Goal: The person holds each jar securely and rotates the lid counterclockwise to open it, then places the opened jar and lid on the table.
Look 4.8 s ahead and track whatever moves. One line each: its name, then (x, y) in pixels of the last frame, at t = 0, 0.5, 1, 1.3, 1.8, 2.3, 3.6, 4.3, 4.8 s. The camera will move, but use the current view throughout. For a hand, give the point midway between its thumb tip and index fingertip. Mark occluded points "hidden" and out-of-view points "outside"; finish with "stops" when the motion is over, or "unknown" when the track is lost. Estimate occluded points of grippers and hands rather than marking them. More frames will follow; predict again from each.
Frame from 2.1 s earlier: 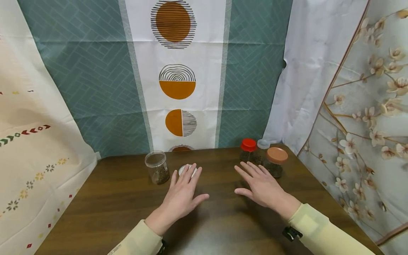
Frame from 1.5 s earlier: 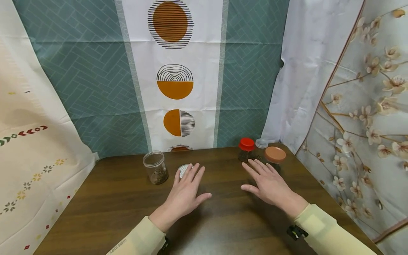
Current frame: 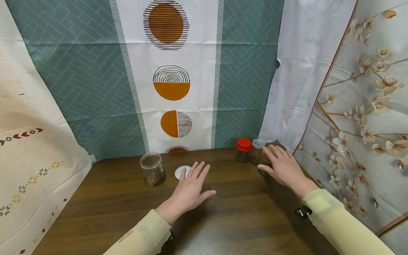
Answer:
clear screw-top jar with dried herbs: (265, 171) (265, 171) (265, 171) (265, 171) (265, 168) (266, 169) (254, 179) (230, 182) (208, 179)
terracotta-orange jar lid: (266, 154) (266, 154) (266, 154) (266, 154) (264, 152) (265, 152) (254, 162) (232, 164) (214, 163)
left hand: (210, 179) (217, 176) (222, 175) (222, 175) (220, 176) (219, 176) (213, 177) (212, 177) (206, 178)
right hand: (260, 157) (261, 152) (260, 150) (260, 150) (261, 150) (263, 151) (251, 158) (228, 159) (211, 160)

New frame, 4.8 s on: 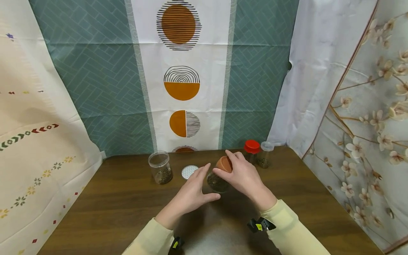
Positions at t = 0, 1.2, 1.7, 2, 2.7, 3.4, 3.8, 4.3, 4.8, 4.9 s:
clear screw-top jar with dried herbs: (218, 180) (209, 177) (209, 177) (209, 177) (208, 175) (207, 177) stops
terracotta-orange jar lid: (224, 164) (219, 163) (219, 163) (220, 164) (217, 163) (217, 166) stops
left hand: (213, 179) (209, 177) (208, 178) (208, 178) (206, 176) (207, 179) (206, 179) stops
right hand: (219, 160) (212, 159) (211, 160) (212, 161) (210, 160) (210, 165) stops

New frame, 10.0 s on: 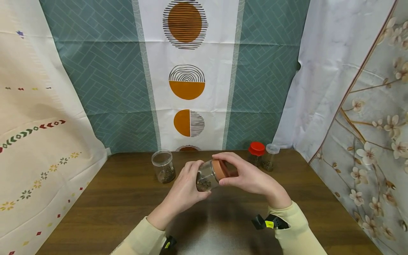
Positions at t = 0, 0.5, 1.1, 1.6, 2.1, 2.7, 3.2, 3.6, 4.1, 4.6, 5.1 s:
clear screw-top jar with dried herbs: (206, 176) (207, 177) (207, 178) (207, 178) (207, 178) (207, 176) (200, 176) (195, 178) (189, 180) (181, 183) (173, 186)
terracotta-orange jar lid: (219, 170) (221, 170) (221, 169) (221, 171) (221, 171) (226, 169) (227, 169) (225, 170) (220, 177) (214, 180) (210, 185)
left hand: (205, 179) (206, 180) (206, 181) (206, 181) (206, 180) (203, 179) (197, 180) (193, 183) (187, 184) (179, 185) (172, 189)
right hand: (214, 170) (216, 163) (215, 168) (215, 171) (216, 173) (219, 169) (221, 169) (219, 171) (214, 177) (208, 182) (204, 186)

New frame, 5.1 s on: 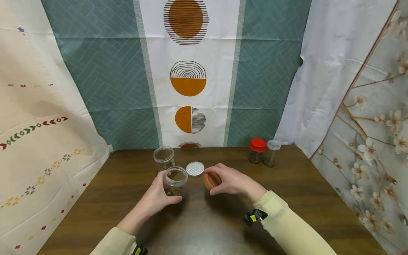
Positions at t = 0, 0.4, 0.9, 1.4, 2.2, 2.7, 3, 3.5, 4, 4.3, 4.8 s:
clear screw-top jar with dried herbs: (175, 182) (167, 183) (161, 182) stops
terracotta-orange jar lid: (211, 181) (204, 183) (198, 183) (197, 184) (193, 186) (192, 188) (191, 189) stops
left hand: (173, 185) (168, 185) (162, 184) stops
right hand: (205, 182) (201, 184) (196, 184) (194, 186) (192, 187) (190, 189) (189, 190) (187, 193) stops

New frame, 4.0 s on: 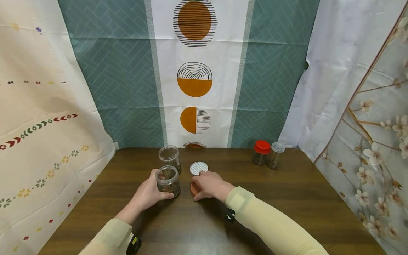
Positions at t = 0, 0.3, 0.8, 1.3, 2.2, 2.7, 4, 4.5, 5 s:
terracotta-orange jar lid: (196, 188) (196, 189) (197, 189) (196, 189) (205, 190) stops
left hand: (165, 185) (165, 185) (165, 185) (164, 185) (162, 178) (170, 173) (202, 175) (209, 173) (212, 170)
right hand: (191, 192) (191, 193) (191, 192) (191, 192) (190, 190) (204, 184) (238, 173) (245, 163) (248, 155)

